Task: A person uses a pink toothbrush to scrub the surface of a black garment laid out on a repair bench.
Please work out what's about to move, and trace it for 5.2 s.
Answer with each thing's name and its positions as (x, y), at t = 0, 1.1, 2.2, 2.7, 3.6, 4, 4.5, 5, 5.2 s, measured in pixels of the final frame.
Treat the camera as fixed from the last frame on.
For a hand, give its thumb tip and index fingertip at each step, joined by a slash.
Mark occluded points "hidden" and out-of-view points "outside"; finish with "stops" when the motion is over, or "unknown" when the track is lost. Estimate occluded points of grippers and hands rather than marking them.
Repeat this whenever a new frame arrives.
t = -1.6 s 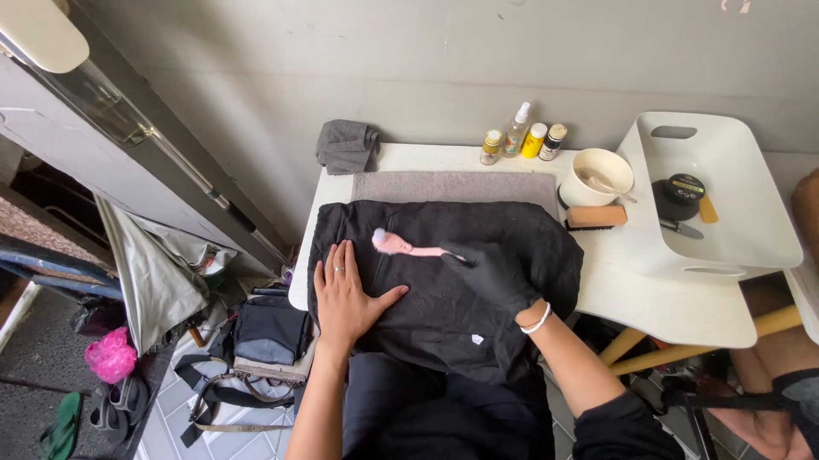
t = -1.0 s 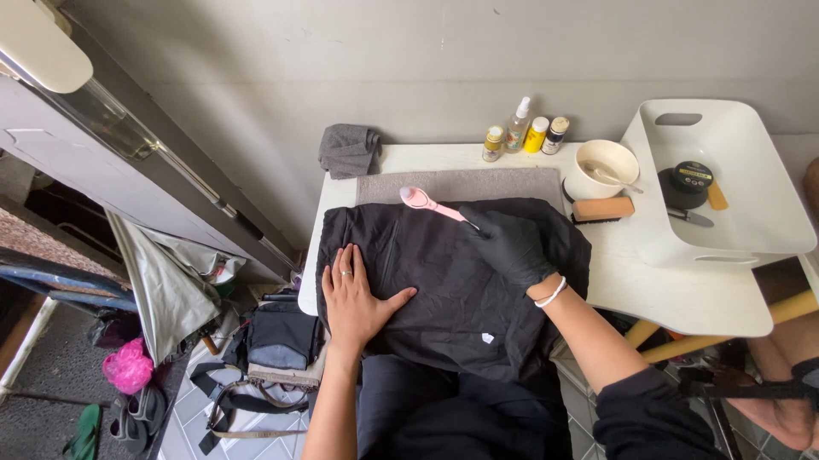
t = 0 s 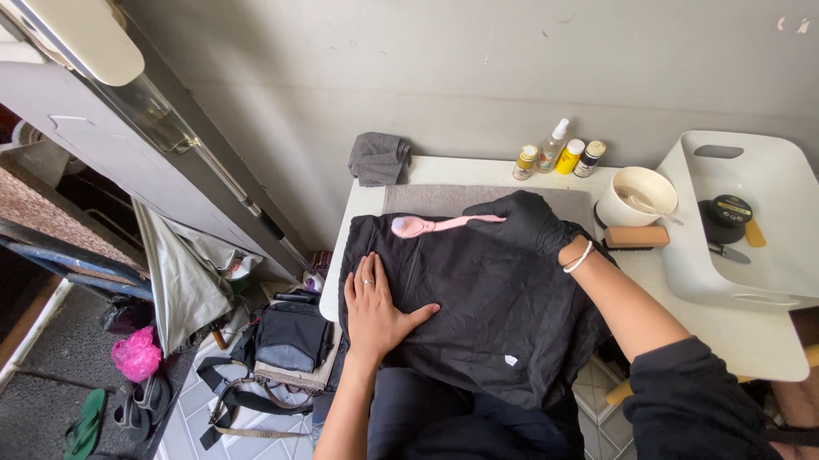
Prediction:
pink long-handled brush: (442, 225) (462, 250) (469, 222) (462, 231) (474, 230) (476, 229) (486, 226) (493, 238) (484, 274)
right hand: (471, 225)/(469, 212) (488, 249)/(478, 228) (491, 241)/(488, 219) (494, 241)/(486, 220) (509, 232)/(496, 227) (503, 235)/(499, 218) (517, 242)/(513, 224) (528, 245)/(530, 217) (528, 243)/(533, 216)

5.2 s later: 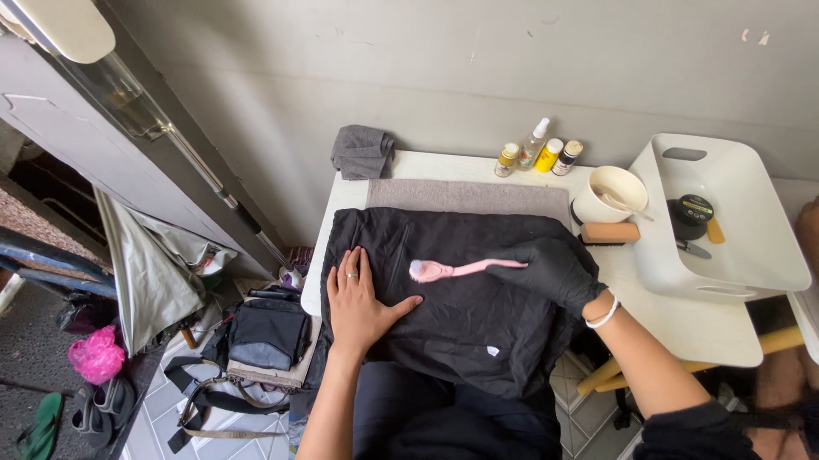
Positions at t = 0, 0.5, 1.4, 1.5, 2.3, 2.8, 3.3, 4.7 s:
pink long-handled brush: (466, 268) (492, 253) (503, 249) (525, 227) (521, 266) (586, 254) (525, 245) (464, 271)
left hand: (422, 300)/(363, 252) (422, 300)/(365, 252) (421, 304)/(363, 254) (419, 304)/(362, 254) (449, 297)/(401, 245) (457, 299)/(427, 251) (429, 282)/(387, 234) (375, 256)/(379, 240)
right hand: (509, 238)/(514, 212) (512, 260)/(517, 237) (520, 261)/(528, 244) (534, 252)/(543, 233) (548, 289)/(555, 284) (594, 287)/(603, 277) (534, 277)/(541, 263) (474, 285)/(486, 269)

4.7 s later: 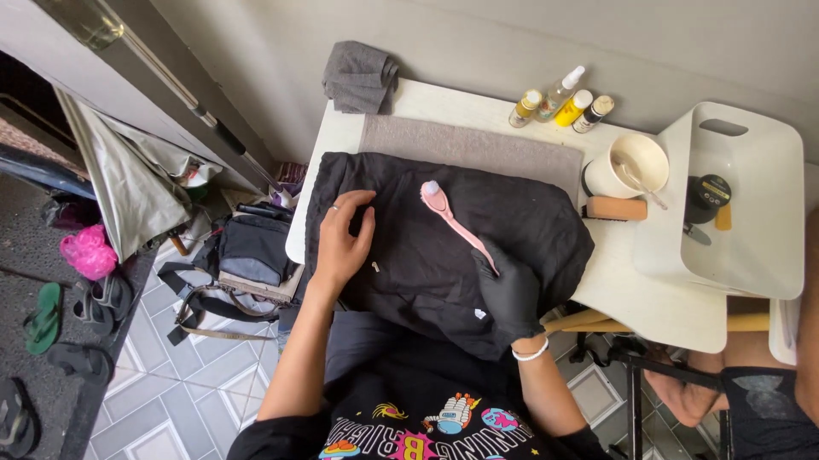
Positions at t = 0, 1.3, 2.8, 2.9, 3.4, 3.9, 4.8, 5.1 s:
pink long-handled brush: (461, 230) (350, 218) (397, 118) (391, 128) (403, 149) (438, 156) (619, 174) (588, 66)
black fabric garment: (445, 248) (445, 248) (447, 248) (448, 249) (442, 243) (445, 251) (460, 260) (469, 214)
left hand: (369, 209)/(374, 192) (362, 270)/(356, 261) (374, 274)/(366, 287) (379, 270)/(367, 280) (372, 224)/(375, 202) (429, 219)/(426, 231) (388, 257)/(416, 259) (379, 349)/(400, 305)
right hand: (469, 246)/(483, 231) (368, 264)/(385, 235) (405, 170)/(426, 157) (411, 170)/(429, 165) (401, 207)/(420, 202) (436, 208)/(458, 200) (572, 233)/(605, 233) (567, 109)/(566, 32)

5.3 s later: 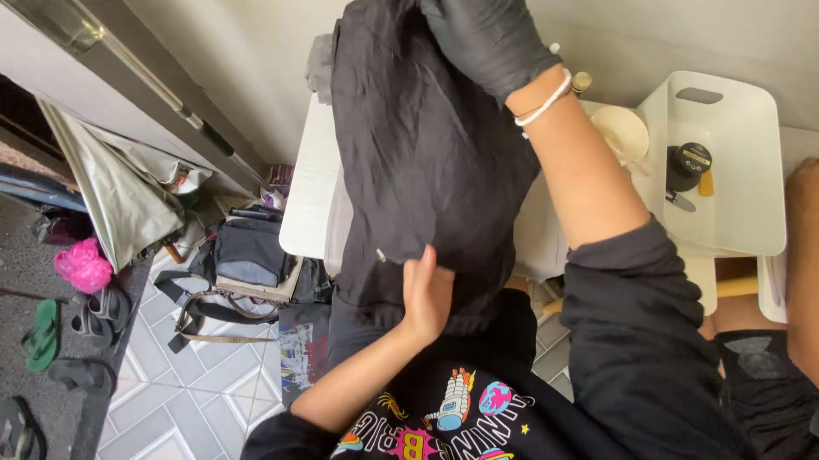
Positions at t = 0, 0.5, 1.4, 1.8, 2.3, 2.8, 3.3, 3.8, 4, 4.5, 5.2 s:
pink long-handled brush: (526, 104) (475, 211) (453, 242) (443, 234) (430, 236) (449, 238) (424, 234) (418, 242) (407, 232) (443, 260) (427, 230)
black fabric garment: (429, 160) (421, 175) (428, 174) (426, 172) (425, 173) (427, 172) (423, 170) (426, 172) stops
left hand: (428, 252)/(434, 267) (390, 243)/(384, 220) (388, 219)/(398, 205) (402, 224)/(412, 208) (403, 225)/(413, 207) (398, 225)/(412, 209) (398, 224)/(407, 210) (405, 226)/(415, 216) (391, 216)/(399, 204) (385, 184)/(392, 174) (413, 214)/(419, 201)
right hand: (427, 40)/(450, 17) (498, 248)/(493, 239) (455, 263)/(463, 256) (440, 251)/(444, 248) (447, 250)/(441, 267) (461, 255)/(453, 271) (430, 247)/(427, 268) (432, 257)/(429, 286) (419, 248)/(417, 277) (471, 285)/(466, 319) (426, 259)/(435, 246)

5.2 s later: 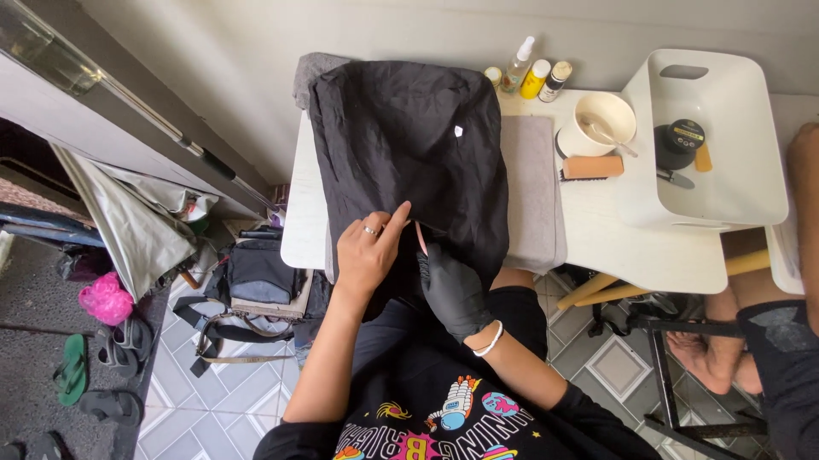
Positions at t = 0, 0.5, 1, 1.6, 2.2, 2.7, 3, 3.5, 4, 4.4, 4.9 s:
pink long-handled brush: (420, 235) (424, 245) (404, 250) (429, 249) (415, 255) (463, 263) (418, 248) (451, 265) (436, 250) (424, 244) (438, 265)
left hand: (402, 220)/(405, 207) (373, 231)/(381, 220) (372, 235)/(383, 227) (374, 230)/(387, 212) (380, 238)/(403, 218) (373, 235)/(376, 202) (383, 240)/(393, 207) (376, 235)/(390, 199) (376, 233)/(384, 196) (382, 234)/(394, 201) (380, 236)/(392, 203)
right hand: (421, 264)/(430, 250) (430, 272)/(431, 273) (423, 261)/(425, 284) (445, 262)/(438, 288) (431, 274)/(427, 297) (483, 282)/(477, 299) (433, 262)/(433, 286) (473, 289)/(469, 307) (452, 274)/(451, 296) (437, 264)/(436, 284) (456, 290)/(453, 307)

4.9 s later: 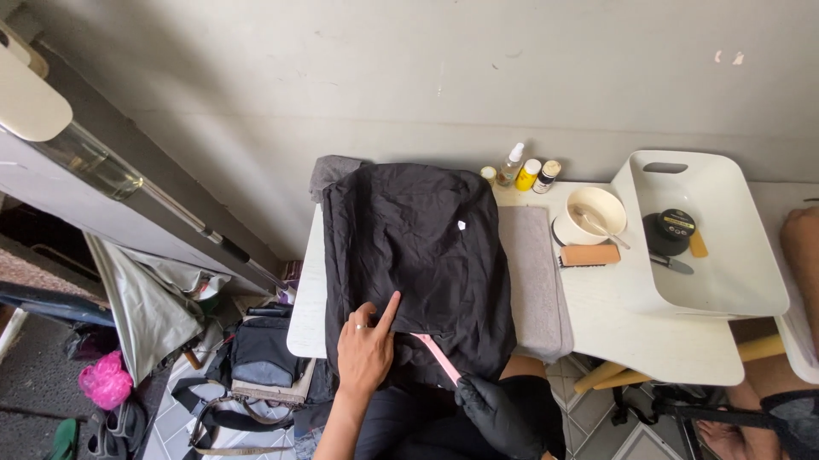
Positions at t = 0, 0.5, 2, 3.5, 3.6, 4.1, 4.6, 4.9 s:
pink long-handled brush: (440, 356) (422, 357) (430, 339) (423, 341) (439, 341) (421, 341) (416, 340) (451, 342)
left hand: (382, 327)/(394, 294) (382, 320)/(393, 291) (372, 329)/(387, 300) (366, 328)/(380, 300) stops
right hand: (460, 385)/(457, 404) (445, 384)/(445, 404) (445, 352)/(446, 375) (437, 359)/(446, 381) (455, 356)/(453, 371) (435, 358)/(432, 368) (432, 362)/(430, 372) (468, 359)/(468, 375)

